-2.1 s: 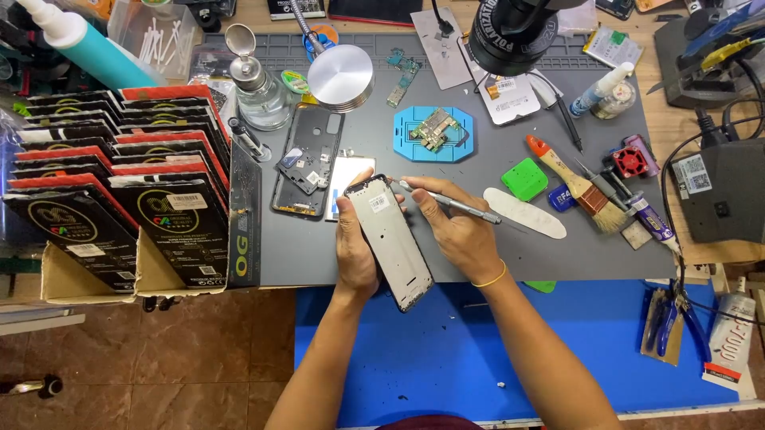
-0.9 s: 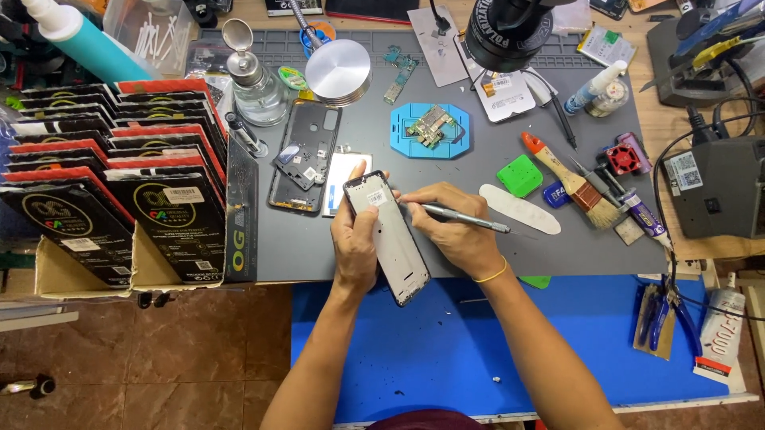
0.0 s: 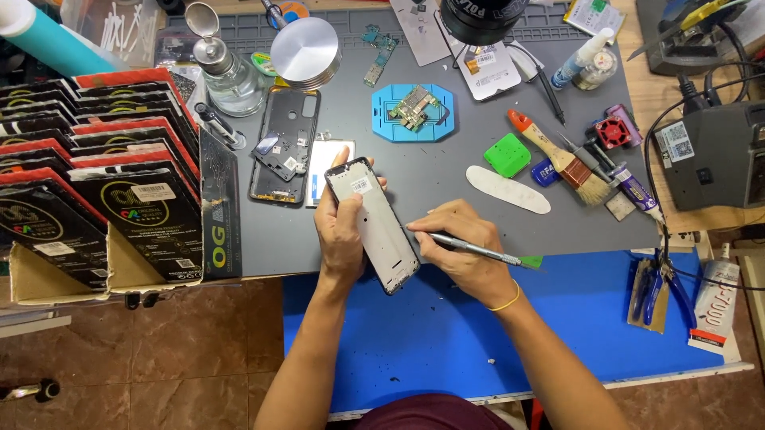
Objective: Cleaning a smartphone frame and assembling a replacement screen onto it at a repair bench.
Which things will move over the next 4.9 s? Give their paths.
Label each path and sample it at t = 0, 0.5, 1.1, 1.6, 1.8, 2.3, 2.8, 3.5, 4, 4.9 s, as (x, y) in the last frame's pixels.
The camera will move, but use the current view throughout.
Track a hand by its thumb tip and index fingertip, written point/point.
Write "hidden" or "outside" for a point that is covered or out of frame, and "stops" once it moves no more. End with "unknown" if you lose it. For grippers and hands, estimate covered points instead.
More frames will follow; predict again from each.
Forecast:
metal craft knife: (471, 248) (488, 278) (498, 253) (434, 178) (432, 179) (448, 204) (469, 247) (485, 234) (441, 173) (491, 286)
right hand: (418, 231)/(413, 227) (430, 258)/(427, 253) (428, 229)/(423, 219) (380, 165)/(372, 153) (380, 165)/(374, 159) (395, 190)/(392, 187) (415, 233)/(412, 227) (415, 212)/(409, 202) (380, 164)/(378, 155) (433, 272)/(433, 268)

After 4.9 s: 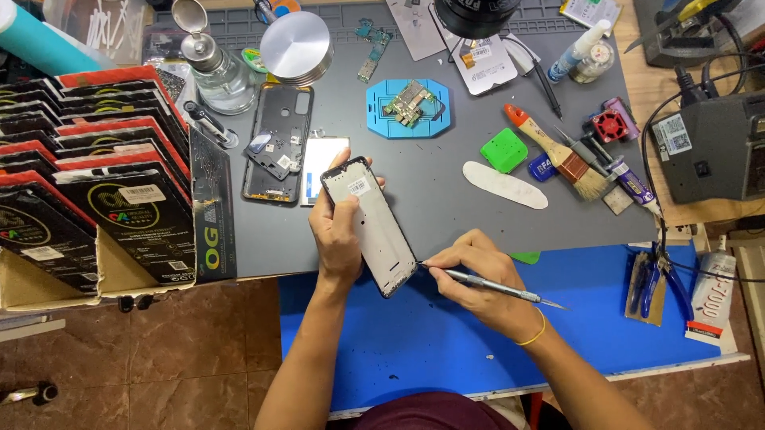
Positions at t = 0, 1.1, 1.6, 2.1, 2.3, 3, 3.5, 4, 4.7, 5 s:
smartphone frame: (369, 227) (376, 235) (385, 242) (381, 242) (371, 234) (363, 231) (354, 234) (359, 238) (360, 236) (364, 235)
metal craft knife: (490, 284) (455, 209) stops
paintbrush with red-tipped wooden handle: (557, 153) (563, 182) (452, 263) (478, 246) (457, 260) (470, 266) (425, 281) (505, 199) (501, 177) (516, 186)
left hand: (359, 203)/(351, 150) (369, 221)/(359, 161) (374, 230)/(368, 177) (375, 233)/(360, 173) (360, 217)/(346, 158) (352, 212)/(341, 156) (335, 210)/(334, 155) (336, 210)/(344, 154) (342, 215)/(346, 154) (348, 211)/(349, 154)
right hand: (432, 270)/(431, 266) (532, 191)/(581, 168) (445, 272)/(456, 272) (447, 241)/(447, 226) (445, 259)/(451, 265) (456, 253)/(463, 267) (396, 272)/(387, 241) (476, 192)/(465, 180) (495, 162)/(487, 161) (497, 190)/(521, 163)

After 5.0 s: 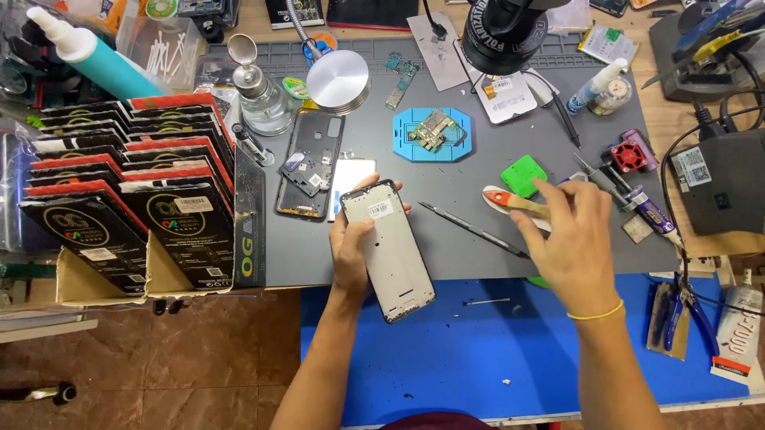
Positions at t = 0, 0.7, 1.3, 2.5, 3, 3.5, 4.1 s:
metal craft knife: (475, 231) (469, 238) (443, 262) (442, 263) (444, 265) (445, 257) (454, 251)
left hand: (374, 227)/(376, 174) (386, 223)/(384, 178) (388, 219)/(384, 177) (389, 223)/(385, 180) (388, 222)/(385, 180) (387, 224)/(386, 181) (391, 228)/(393, 182)
right hand: (515, 214)/(539, 188) (440, 221)/(437, 202) (423, 238)/(418, 221) (419, 233)/(412, 222) (420, 234)/(412, 220) (418, 225)/(411, 207) (422, 222)/(415, 205)

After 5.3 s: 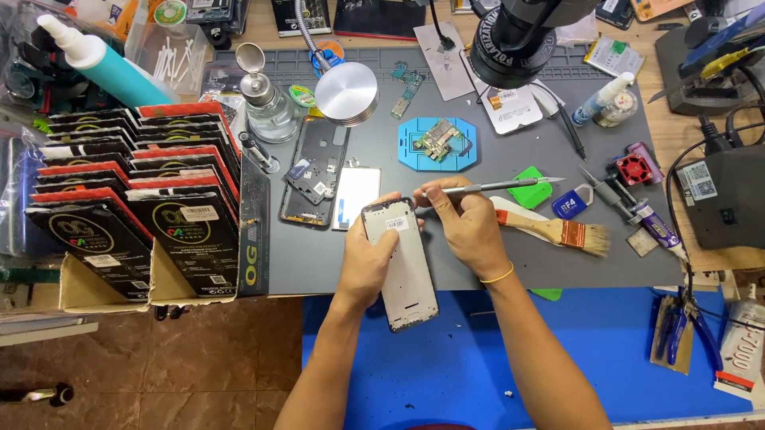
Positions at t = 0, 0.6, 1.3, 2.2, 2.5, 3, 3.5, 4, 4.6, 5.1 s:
metal craft knife: (488, 186) (482, 188) (489, 194) (483, 196) (480, 195) (482, 192) (481, 203) (489, 213) hidden hidden
paintbrush with red-tipped wooden handle: (550, 231) (550, 231) (550, 231) (550, 231) (550, 231) (550, 231) (550, 231) (550, 231) (536, 222) (480, 226)
right hand: (429, 185)/(421, 188) (426, 189)/(419, 189) (431, 188)/(424, 191) (423, 191)/(421, 193) (422, 189)/(421, 193) (428, 189)/(426, 194) (429, 199)/(428, 208) (436, 212)/(434, 231) (532, 221)/(537, 214) (465, 227)/(474, 220)

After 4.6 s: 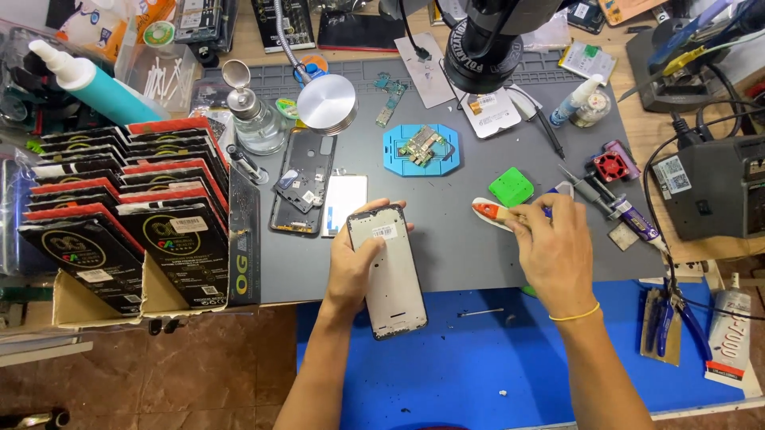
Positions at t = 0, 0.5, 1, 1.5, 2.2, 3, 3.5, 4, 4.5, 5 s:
smartphone frame: (387, 271) (390, 273) (390, 271) (386, 271) (386, 271) (384, 271) (372, 267) (346, 274) (364, 269) (369, 270)
metal craft knife: hidden hidden hidden hidden hidden hidden hidden (389, 259) (491, 217) (491, 217)
paintbrush with red-tipped wooden handle: (516, 220) (456, 223) (426, 206) (461, 207) (436, 207) (437, 238) (511, 236) (518, 239) (509, 207) (521, 237)
left hand: (383, 247)/(387, 199) (387, 249)/(389, 206) (379, 243)/(383, 200) (382, 243)/(388, 199) (380, 243)/(384, 200) (380, 243)/(381, 198) (362, 240)/(363, 193) (334, 245)/(329, 196) (313, 222)/(350, 195) (315, 222)/(359, 197)
right hand: (514, 219)/(519, 212) (444, 225)/(453, 219) (423, 206)/(441, 208) (428, 217)/(440, 215) (418, 207)/(412, 203) (410, 255)/(433, 264) (498, 244)/(521, 221) (384, 277)/(391, 265) (500, 213)/(517, 198) (509, 226)/(538, 226)

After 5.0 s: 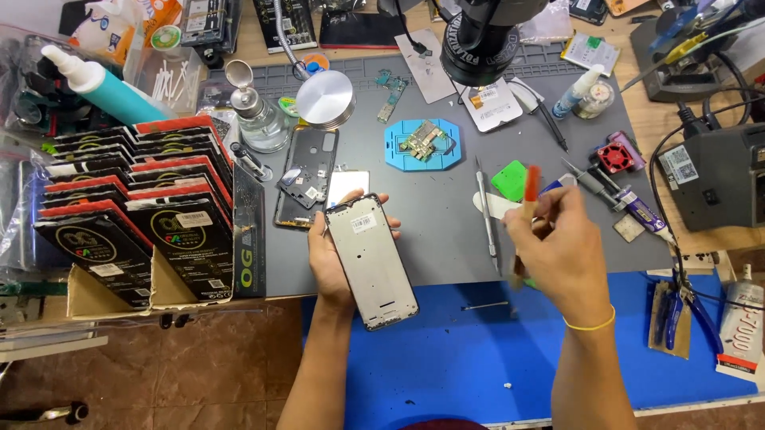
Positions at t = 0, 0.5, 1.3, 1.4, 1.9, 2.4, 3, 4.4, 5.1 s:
smartphone frame: (372, 262) (370, 259) (369, 253) (371, 253) (369, 253) (367, 251) (460, 241) (494, 225) (410, 149)
paintbrush with red-tipped wooden handle: (524, 227) (398, 254) (464, 291) (456, 275) (510, 273) (569, 225) stops
left hand: (319, 215)/(362, 190) (320, 215)/(363, 185) (319, 212)/(359, 185) (319, 213)/(358, 186) (314, 212)/(352, 184) (309, 215)/(346, 185) (350, 228)/(335, 188) (390, 241)/(390, 217) (322, 157)/(324, 146)
right hand: (511, 216)/(541, 216) (394, 244)/(391, 249) (457, 294)/(451, 288) (447, 282)/(443, 271) (503, 248)/(484, 263) (500, 224)/(519, 194) (423, 302)/(435, 234) (428, 277)/(470, 192) (366, 184)/(409, 100)

